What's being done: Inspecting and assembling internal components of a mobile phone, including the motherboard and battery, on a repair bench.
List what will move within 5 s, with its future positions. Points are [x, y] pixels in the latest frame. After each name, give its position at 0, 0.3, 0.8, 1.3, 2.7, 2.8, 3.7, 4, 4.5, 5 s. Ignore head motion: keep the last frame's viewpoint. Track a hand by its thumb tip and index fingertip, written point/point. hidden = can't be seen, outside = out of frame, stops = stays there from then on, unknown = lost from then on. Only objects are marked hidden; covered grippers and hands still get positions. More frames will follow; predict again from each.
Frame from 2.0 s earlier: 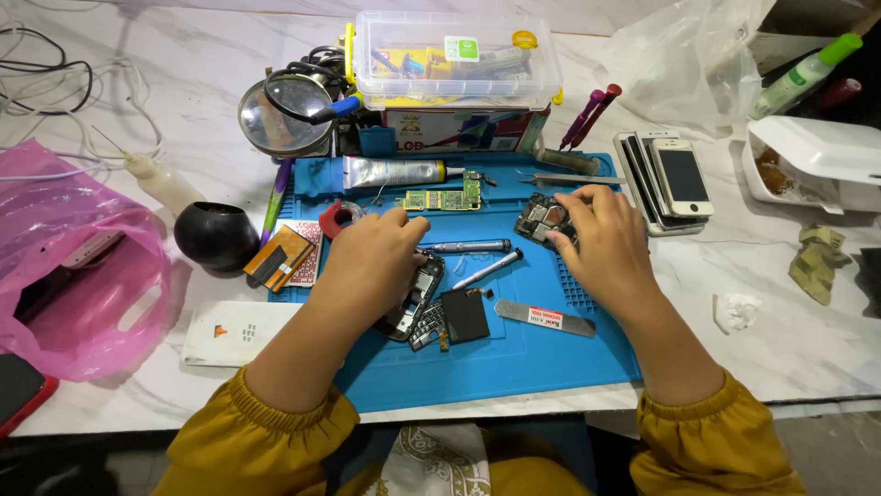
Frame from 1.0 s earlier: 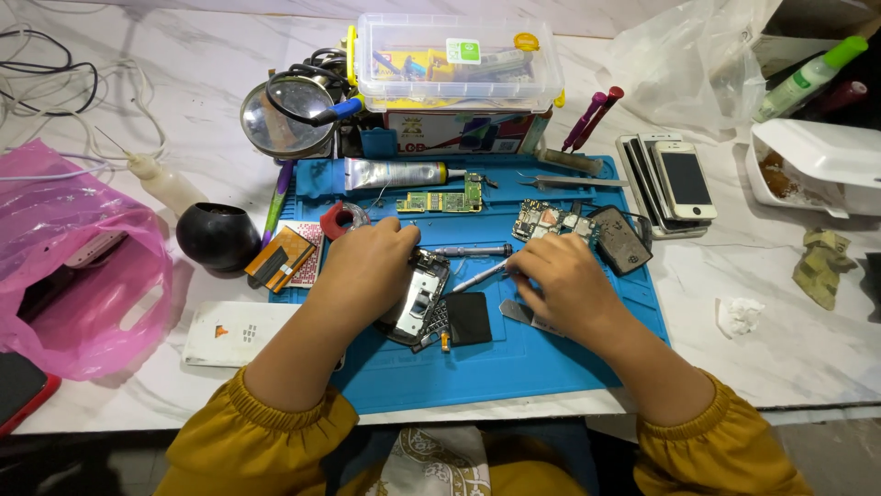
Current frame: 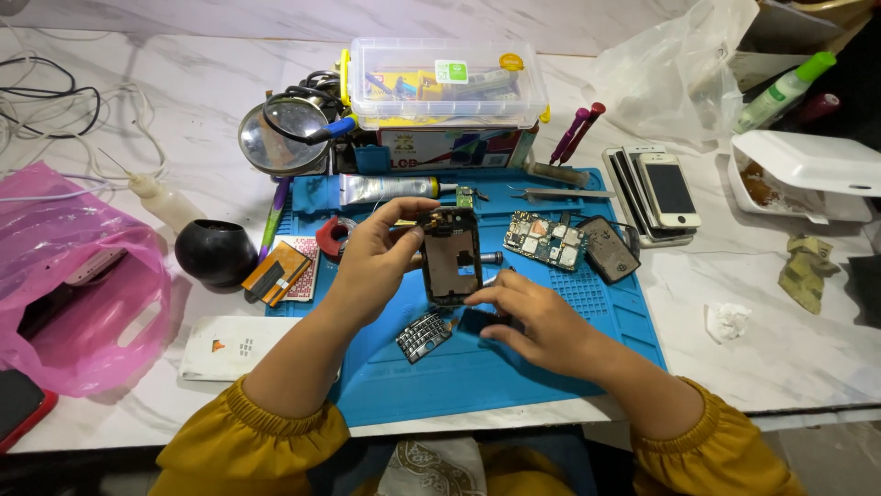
black phone housing frame: [452, 256] [446, 242] [457, 250] [463, 252] [477, 259] [476, 256] [467, 253] [453, 228] [452, 244] [455, 245]
small black LCD panel with silver back: [480, 318] [524, 278] [521, 260] [524, 240] [484, 275] [483, 277] [492, 284] [494, 285] [510, 295] [473, 342]
left hand: [419, 231]/[440, 203] [404, 225]/[419, 196] [430, 234]/[434, 193] [436, 252]/[439, 197] [455, 267]/[472, 222] [453, 264]/[469, 218] [451, 247]/[460, 215] [465, 267]/[464, 273] [474, 293]/[469, 319] [477, 289]/[470, 323]
right hand: [481, 330]/[471, 308] [543, 263]/[529, 268] [539, 248]/[532, 245] [532, 254]/[531, 236] [501, 292]/[501, 272] [498, 292]/[499, 273] [520, 280]/[522, 284] [522, 280]/[524, 284] [521, 278]/[523, 282] [482, 367]/[479, 338]

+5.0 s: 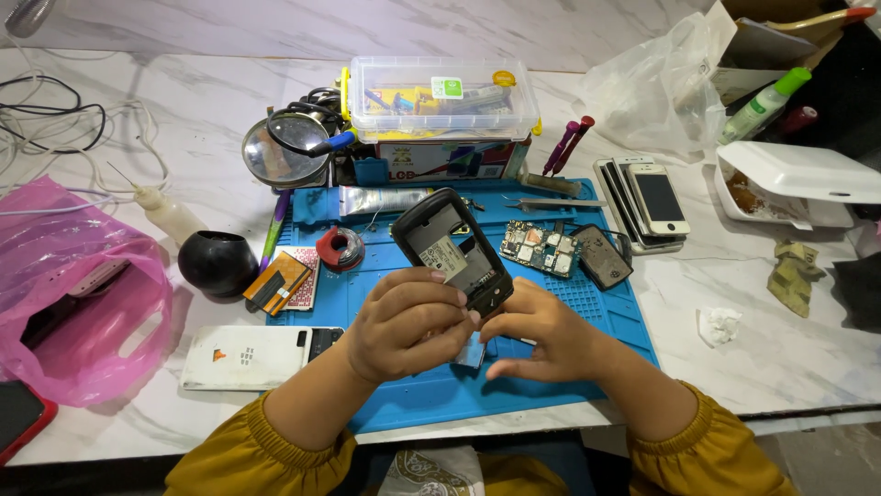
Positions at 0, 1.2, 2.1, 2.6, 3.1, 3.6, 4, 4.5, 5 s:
black phone housing frame: [452, 254] [448, 248] [426, 241] [432, 250] [445, 266] [443, 280] [455, 279] [474, 289] [479, 289]
small black LCD panel with silver back: [471, 350] [477, 353] [467, 382] [464, 370] [515, 304] [517, 290] [519, 289] [523, 268] [521, 269]
left hand: [473, 296]/[467, 329] [433, 250]/[435, 242] [401, 224]/[398, 207] [403, 230]/[415, 208] [418, 239]/[435, 220] [423, 242]/[438, 231] [427, 249]/[447, 234] [449, 272]/[467, 243] [454, 277]/[470, 248]
right hand: [480, 373]/[476, 345] [501, 282]/[497, 285] [483, 399]/[464, 373] [468, 373]/[470, 365] [512, 316]/[521, 298] [518, 297]/[520, 280] [521, 287]/[524, 270] [526, 266]/[529, 232] [523, 266]/[527, 231]

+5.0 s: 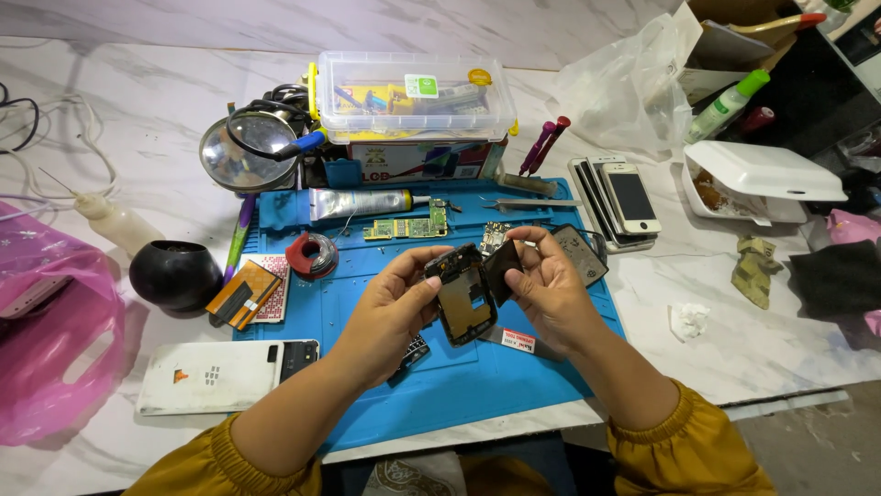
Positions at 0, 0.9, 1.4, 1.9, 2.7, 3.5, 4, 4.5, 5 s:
black phone housing frame: [461, 293] [462, 297] [465, 293] [468, 296] [462, 289] [467, 300] [417, 307] [419, 307] [436, 283]
small black LCD panel with silver back: [502, 271] [521, 281] [519, 282] [515, 285] [523, 288] [511, 272] [525, 272] [509, 277] [480, 302]
left hand: [435, 283]/[450, 252] [429, 277]/[450, 249] [445, 290]/[464, 261] [442, 287]/[459, 253] [424, 278]/[441, 241] [437, 284]/[451, 251] [393, 273]/[411, 249] [402, 279]/[418, 247] [420, 261]/[438, 254]
right hand: [505, 269]/[508, 233] [528, 267]/[534, 243] [526, 268]/[528, 244] [526, 270]/[530, 249] [535, 264]/[541, 252] [530, 266]/[550, 244] [525, 276]/[530, 255] [509, 285]/[525, 251] [490, 305]/[503, 264]

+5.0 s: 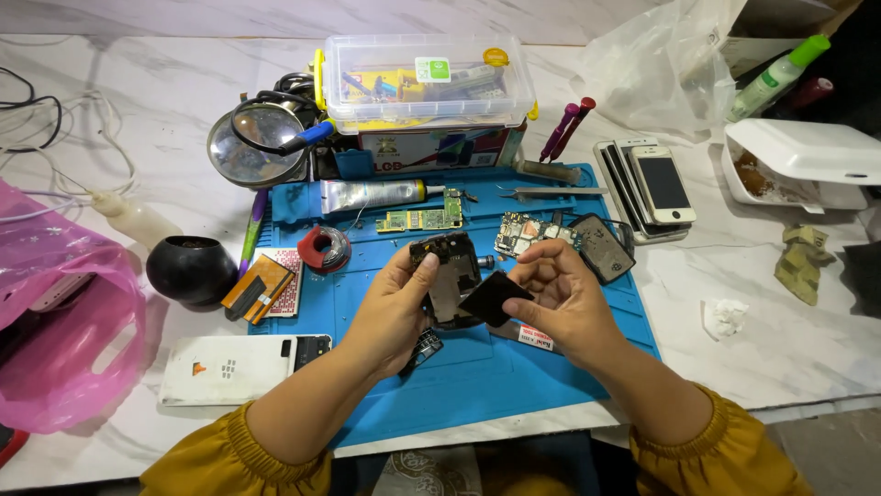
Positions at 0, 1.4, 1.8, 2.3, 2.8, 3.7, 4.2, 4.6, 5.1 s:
black phone housing frame: [449, 280] [478, 278] [485, 293] [482, 294] [474, 280] [488, 299] [491, 298] [489, 300] [487, 311]
small black LCD panel with silver back: [496, 299] [521, 279] [521, 265] [513, 277] [509, 291] [489, 299] [491, 298] [489, 301] [487, 313]
left hand: [432, 257]/[451, 249] [461, 302]/[447, 217] [469, 307]/[467, 215] [456, 308]/[457, 230] [451, 294]/[441, 223] [470, 310]/[479, 243] [470, 299]/[484, 245] [470, 297]/[485, 246] [487, 316]/[492, 258]
right hand: [505, 303]/[520, 259] [534, 277]/[552, 249] [542, 266]/[548, 242] [529, 284]/[552, 268] [520, 297]/[545, 293] [514, 286]/[499, 275] [517, 296]/[569, 252] [514, 289]/[501, 278] [507, 320]/[509, 312]

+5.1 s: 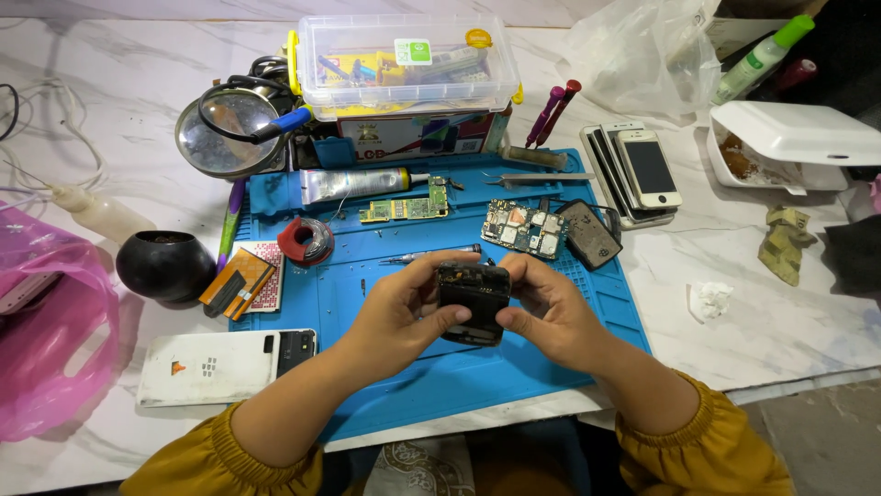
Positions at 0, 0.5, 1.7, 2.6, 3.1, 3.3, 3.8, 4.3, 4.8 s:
black phone housing frame: [472, 302] [469, 304] [479, 283] [360, 225] [368, 235] [380, 242] [415, 229] [418, 234] [423, 238]
small black LCD panel with silver back: [472, 304] [469, 306] [480, 286] [360, 224] [369, 236] [381, 243] [416, 229] [418, 235] [425, 238]
grey phone back cover with black rim: [589, 234] [589, 234] [589, 234] [589, 234] [589, 234] [589, 234] [587, 222] [490, 287] [445, 351]
left hand: [472, 307]/[476, 247] [472, 307]/[469, 254] [467, 308]/[465, 275] [322, 211]/[350, 196] [344, 221]/[363, 204] [356, 225]/[375, 209] [409, 248]/[408, 209] [405, 242]/[406, 208] [414, 246]/[413, 209]
right hand: [493, 310]/[495, 302] [493, 300]/[493, 304] [493, 289]/[491, 270] [455, 316]/[446, 299] [457, 328]/[442, 305] [559, 249]/[556, 208] [585, 250]/[601, 201] [498, 312]/[485, 273] [479, 303]/[478, 270]

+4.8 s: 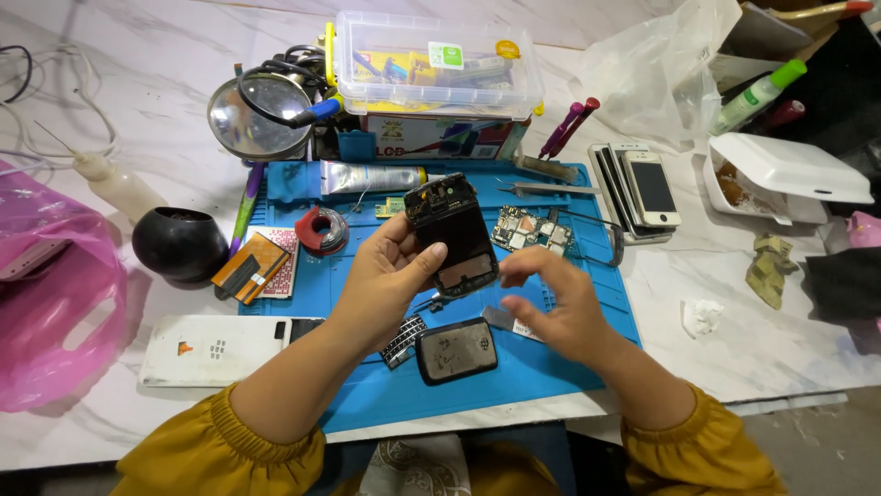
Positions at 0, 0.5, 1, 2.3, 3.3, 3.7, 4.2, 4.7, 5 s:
black phone housing frame: [452, 236] [471, 242] [473, 254] [427, 211] [424, 247] [436, 241] [446, 249] [433, 260] [435, 263]
small black LCD panel with silver back: [453, 236] [471, 245] [474, 260] [428, 212] hidden hidden hidden hidden hidden
grey phone back cover with black rim: [457, 350] [457, 350] [457, 350] [457, 350] [468, 237] [443, 262] [447, 264] [436, 271] [436, 275]
left hand: [444, 241]/[442, 207] [464, 265]/[461, 226] [460, 267]/[464, 239] [419, 227]/[419, 195] [382, 215]/[442, 184] [395, 241]/[448, 199] [468, 281]/[467, 210] [454, 256]/[467, 230] [448, 248]/[466, 231]
right hand: [499, 302]/[499, 270] [485, 235]/[478, 234] [484, 256]/[486, 257] [461, 303]/[463, 298] [496, 247]/[514, 242] [460, 275]/[470, 253] [461, 281]/[478, 256] [456, 291]/[470, 272] [456, 291]/[470, 281]

